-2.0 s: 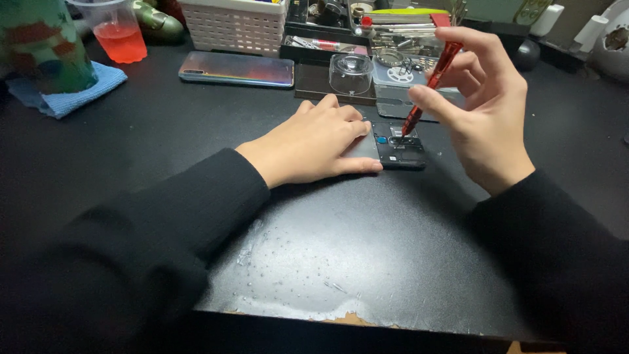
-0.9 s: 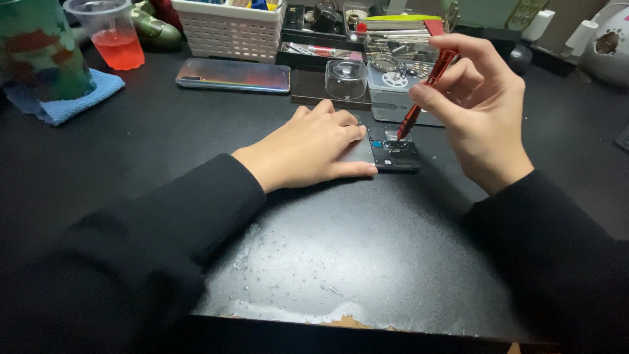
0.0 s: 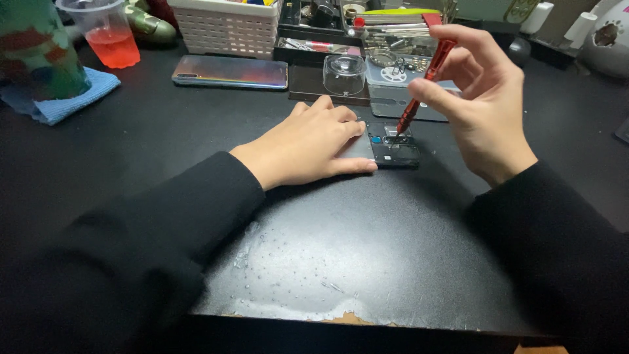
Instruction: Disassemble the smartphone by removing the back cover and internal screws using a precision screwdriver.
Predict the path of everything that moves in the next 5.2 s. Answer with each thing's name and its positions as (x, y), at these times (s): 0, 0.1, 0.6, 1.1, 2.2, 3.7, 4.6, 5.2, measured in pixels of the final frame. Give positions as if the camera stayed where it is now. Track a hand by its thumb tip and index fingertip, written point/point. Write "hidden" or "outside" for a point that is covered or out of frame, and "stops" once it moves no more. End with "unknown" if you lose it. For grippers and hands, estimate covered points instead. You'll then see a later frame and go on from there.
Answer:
left hand: (374, 171)/(361, 135) (374, 171)/(360, 136) (375, 171)/(362, 134) (375, 170)/(360, 135) (402, 167)/(390, 138) (394, 168)/(394, 136) stops
right hand: (409, 85)/(431, 32) (416, 78)/(434, 31) (409, 85)/(432, 33) (412, 82)/(430, 32) (416, 83)/(434, 30) (433, 77)/(431, 38) (414, 90)/(435, 52) (409, 96)/(436, 37)

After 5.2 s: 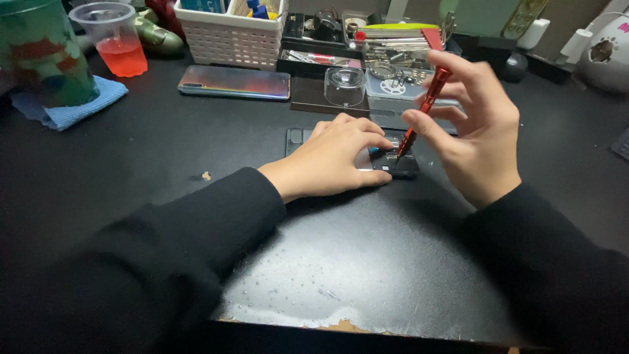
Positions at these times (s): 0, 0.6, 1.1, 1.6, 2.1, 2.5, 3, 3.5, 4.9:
right hand: (404, 112)/(429, 56) (407, 110)/(444, 71) (393, 123)/(444, 72) (404, 118)/(434, 69) (405, 112)/(445, 72) (413, 107)/(441, 66) (407, 112)/(436, 71) (408, 109)/(449, 73) (432, 105)/(443, 66)

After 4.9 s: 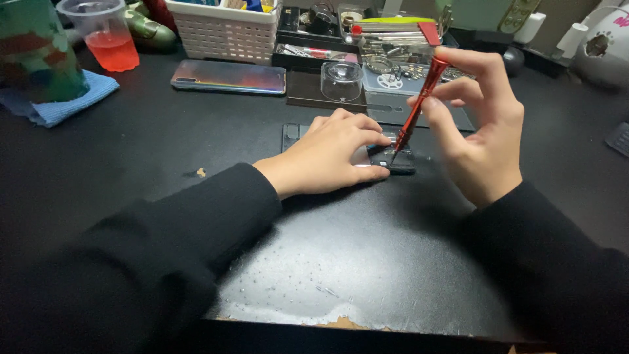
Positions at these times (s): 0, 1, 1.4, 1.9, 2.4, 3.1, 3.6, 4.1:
right hand: (428, 98)/(440, 59) (399, 101)/(440, 65) (405, 96)/(427, 54) (399, 96)/(435, 62) (400, 95)/(438, 61) (414, 95)/(438, 57) (411, 98)/(438, 53) (398, 105)/(447, 58)

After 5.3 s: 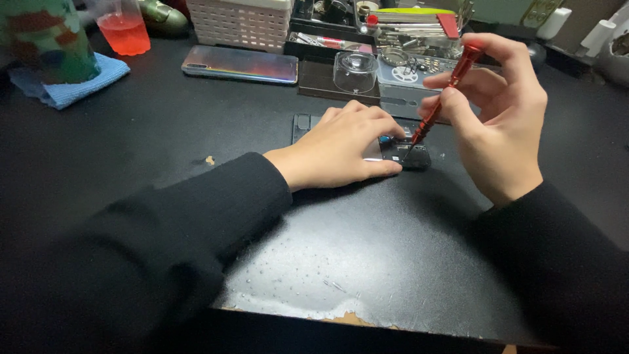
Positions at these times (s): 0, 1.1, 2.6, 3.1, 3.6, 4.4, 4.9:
red precision screwdriver: (443, 96) (479, 90) (472, 139) (475, 189) (479, 190) (490, 182) (489, 180)
opened black smartphone: (367, 145) (360, 144) (343, 163) (393, 120) (413, 151) (412, 123) (402, 142)
dark gray phone back cover: (431, 104) (431, 104) (435, 121) (427, 158) (454, 172) (443, 162) (458, 160)
left hand: (400, 171)/(403, 140) (398, 170)/(384, 139) (370, 170)/(346, 137) (416, 101)/(412, 77) (447, 151)/(451, 143) (459, 156)/(440, 99) (448, 176)/(427, 123)
right hand: (448, 90)/(464, 45) (488, 79)/(511, 48) (450, 145)/(449, 133) (452, 190)/(440, 170) (455, 191)/(451, 188) (467, 183)/(467, 179) (466, 181)/(468, 181)

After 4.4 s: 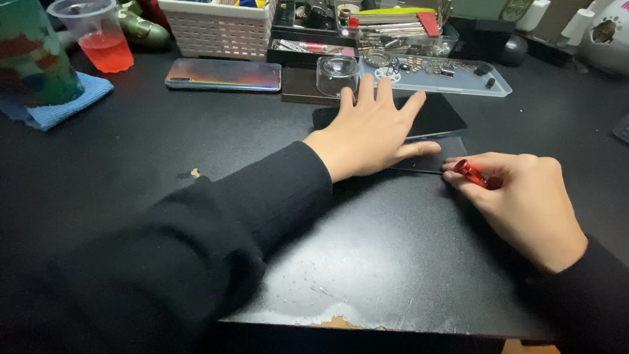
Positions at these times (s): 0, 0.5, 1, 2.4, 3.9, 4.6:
red precision screwdriver: (473, 175) (471, 173) (479, 151) (344, 36) (403, 130) (397, 86)
opened black smartphone: (391, 120) (383, 140) (352, 83) (296, 136) (294, 132) (299, 132)
dark gray phone back cover: (423, 157) (437, 155) (369, 146) stops
left hand: (440, 150)/(418, 94) (429, 171)/(407, 118) (412, 1)/(357, 79) (296, 74)/(340, 131) (314, 72)/(354, 129) (304, 70)/(345, 129)
right hand: (450, 178)/(450, 173) (449, 176)/(451, 175) (440, 163)/(443, 164) (331, 56)/(338, 60) (372, 153)/(381, 155) (376, 104)/(390, 119)

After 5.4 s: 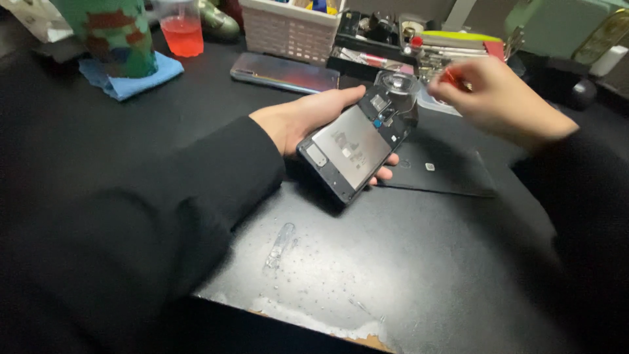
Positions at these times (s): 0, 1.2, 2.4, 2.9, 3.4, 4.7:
red precision screwdriver: (452, 79) (552, 150) (473, 88) (466, 84) (457, 82) (455, 76)
opened black smartphone: (357, 143) (371, 177) (401, 154) (397, 153) stops
dark gray phone back cover: (429, 167) (502, 137) (468, 126) stops
left hand: (367, 86)/(398, 146) (404, 181)/(405, 170) (419, 185)/(408, 161) (420, 185)/(406, 161) (416, 186)/(402, 162) (414, 184)/(403, 161)
right hand: (427, 87)/(455, 106) (523, 163)/(510, 142) (494, 61)/(477, 77) (478, 57)/(465, 75) (464, 59)/(454, 76) (439, 82)/(476, 37)

